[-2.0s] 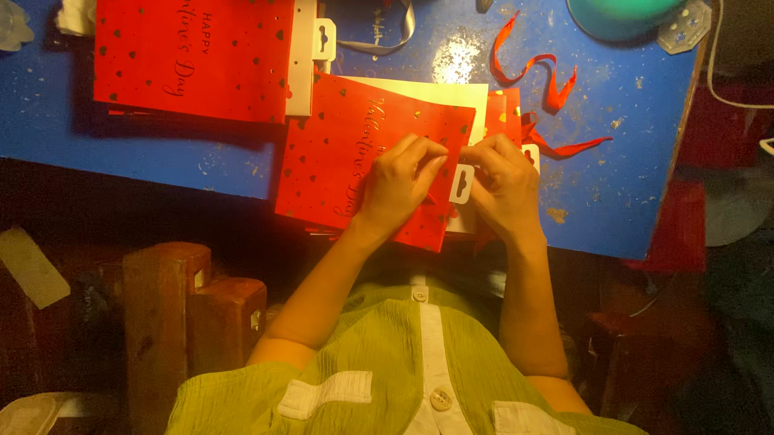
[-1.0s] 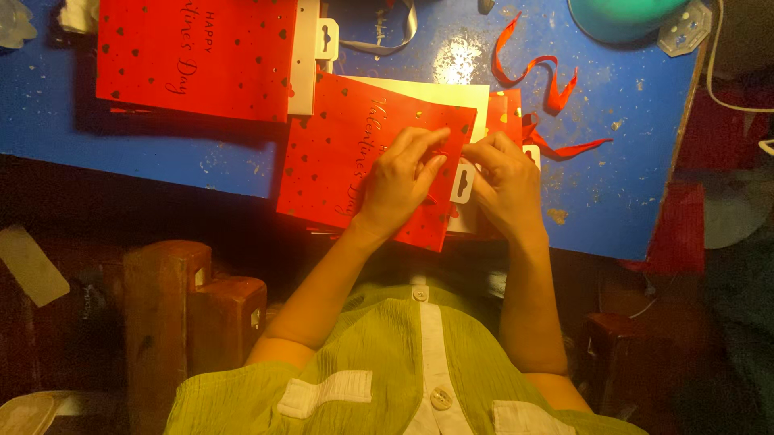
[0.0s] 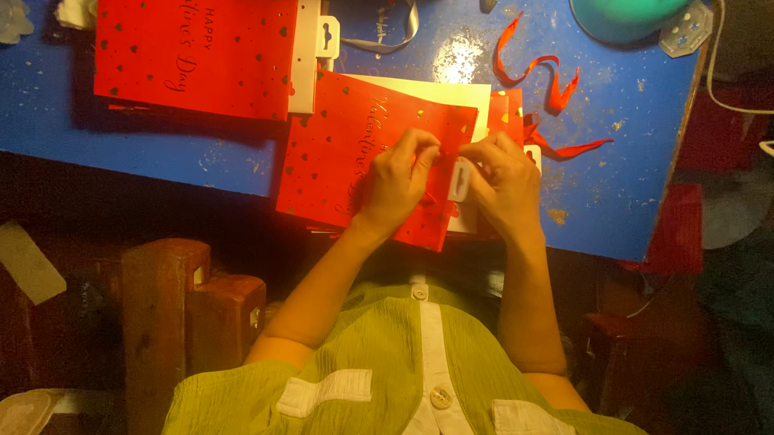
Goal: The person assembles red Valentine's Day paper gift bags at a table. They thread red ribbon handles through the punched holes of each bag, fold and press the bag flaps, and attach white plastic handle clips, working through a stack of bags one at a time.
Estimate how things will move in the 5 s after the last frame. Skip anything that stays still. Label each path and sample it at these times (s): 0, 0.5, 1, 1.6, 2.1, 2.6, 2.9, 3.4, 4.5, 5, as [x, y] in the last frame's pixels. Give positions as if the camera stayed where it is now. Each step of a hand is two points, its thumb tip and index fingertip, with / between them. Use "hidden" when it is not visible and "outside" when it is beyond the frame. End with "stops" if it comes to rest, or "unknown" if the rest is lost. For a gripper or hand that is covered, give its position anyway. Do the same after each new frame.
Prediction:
left hand: [437, 148]/[434, 142] [438, 151]/[435, 146] [446, 160]/[444, 147] [450, 162]/[448, 136] [440, 156]/[440, 148] [445, 160]/[444, 148] [440, 153]/[436, 148] [443, 156]/[442, 150] [444, 157]/[449, 145] [439, 152]/[441, 145]

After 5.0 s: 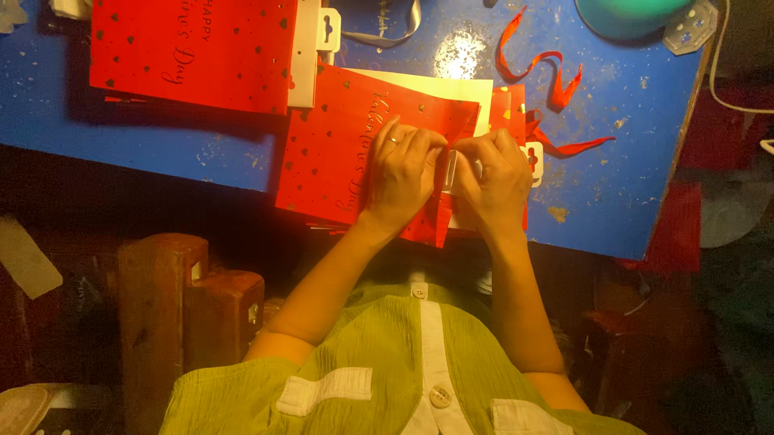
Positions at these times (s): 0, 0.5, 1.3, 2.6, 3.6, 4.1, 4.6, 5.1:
red Happy Valentine's Day gift bag: [369, 153] [369, 152] [379, 148] [392, 127] stops
red ribbon handle: hidden hidden [384, 119] [381, 106] stops
left hand: [440, 149]/[442, 141] [440, 144]/[442, 137] [467, 210]/[452, 184] [454, 161]/[445, 154] [451, 164]/[441, 161] stops
right hand: [458, 156]/[462, 147] [461, 160]/[464, 148] [475, 152]/[478, 156] [459, 174]/[465, 165] [462, 173]/[467, 166] [465, 172]/[472, 161] [459, 172]/[465, 167] [456, 178]/[462, 168]

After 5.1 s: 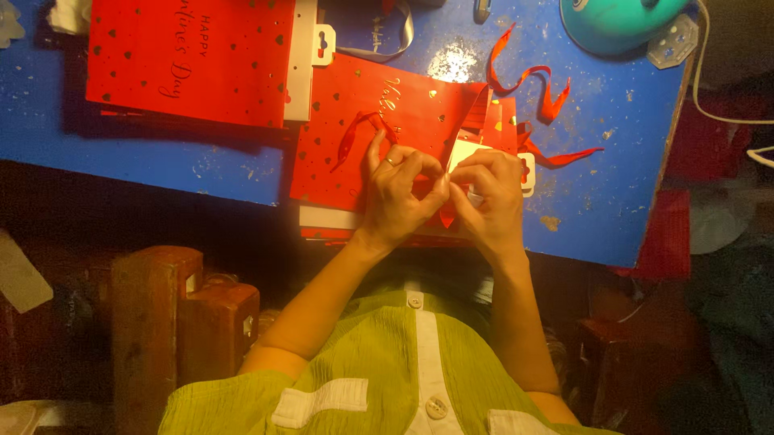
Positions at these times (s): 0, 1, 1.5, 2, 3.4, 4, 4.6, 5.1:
red ribbon handle: [373, 117] [389, 134] [393, 138] [393, 125] hidden hidden hidden hidden
left hand: [445, 176]/[435, 174] [447, 179]/[436, 176] [449, 179]/[437, 178] [448, 179]/[438, 178] [457, 168]/[445, 166] stops
right hand: [450, 188]/[456, 178] [451, 187]/[460, 176] [462, 183]/[474, 166] [459, 179]/[471, 169] [471, 165]/[476, 155] [470, 168]/[475, 158] [467, 175]/[471, 158] [465, 174]/[471, 154]

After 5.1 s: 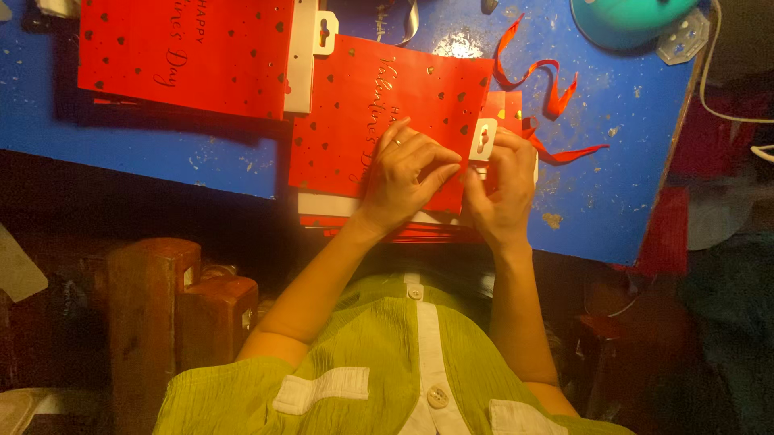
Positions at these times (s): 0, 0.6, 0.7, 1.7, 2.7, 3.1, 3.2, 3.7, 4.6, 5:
right hand: [467, 168]/[474, 149] [467, 171]/[472, 153] [463, 174]/[468, 157] [464, 174]/[470, 159] [465, 176]/[469, 164] [467, 169]/[471, 158] [466, 166]/[470, 158] [467, 169]/[472, 165] [468, 173]/[471, 165] [468, 180]/[475, 173]

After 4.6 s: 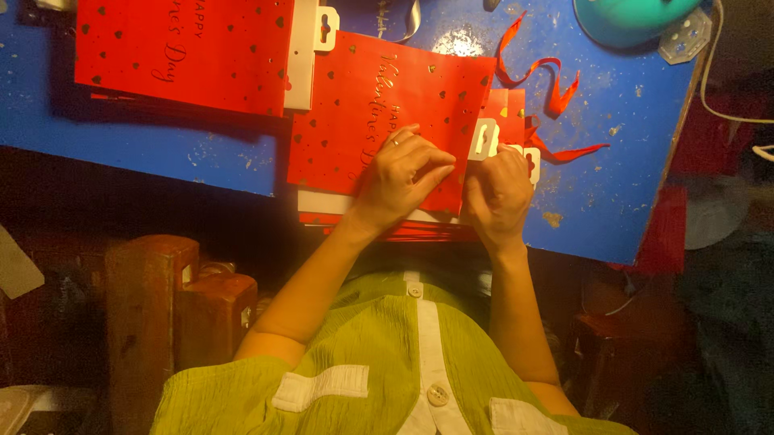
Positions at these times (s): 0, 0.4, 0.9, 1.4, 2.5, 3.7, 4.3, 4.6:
red Happy Valentine's Day gift bag: [389, 120] [384, 124] [386, 121] [384, 119] [413, 138] [218, 27] stops
red ribbon handle: hidden hidden hidden [583, 101] [559, 91] stops
white Packed with Love gift bag: [325, 202] [325, 202] [325, 202] [325, 202] [325, 202] [392, 144] [401, 135] [400, 135]
white ribbon handle: hidden hidden hidden hidden hidden hidden [477, 167] [481, 140]
left hand: [448, 166]/[447, 159] [445, 173]/[443, 167] [470, 176]/[451, 148] [448, 157]/[443, 140] [469, 174]/[477, 161] [417, 130]/[417, 112] [487, 120]/[469, 106] [488, 145]/[473, 134]
right hand: [468, 172]/[472, 163] [468, 178]/[475, 172] [470, 178]/[467, 164] [604, 104]/[608, 83] [475, 194]/[504, 139] [440, 120]/[428, 92] [419, 234]/[414, 228] [495, 156]/[507, 128]

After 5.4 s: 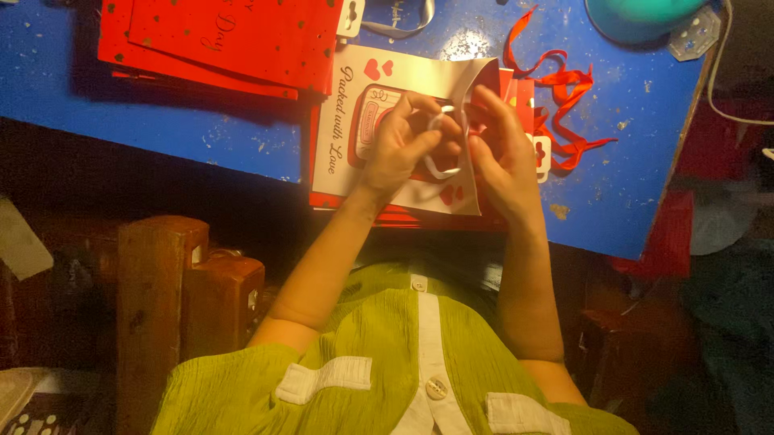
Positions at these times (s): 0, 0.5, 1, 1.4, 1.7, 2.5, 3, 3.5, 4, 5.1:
white ribbon handle: [435, 145] [444, 129] [451, 124] [457, 126] [454, 124] [456, 107] [463, 114] [458, 120] [466, 121] [456, 122]
left hand: [442, 130]/[441, 111] [454, 125]/[458, 110] [453, 124]/[455, 116] [468, 132]/[471, 113] [458, 119]/[458, 113] [466, 117]/[461, 97] [463, 107]/[456, 93] [469, 119]/[465, 114] [467, 118]/[462, 107] [466, 121]/[465, 114]
right hand: [473, 139]/[478, 93] [477, 125]/[477, 126] [485, 130]/[488, 123] [486, 131]/[487, 123] [484, 132]/[486, 127] [485, 130]/[486, 123] [486, 124]/[488, 116] [492, 120]/[495, 117] [497, 119]/[500, 116] [486, 127]/[486, 122]

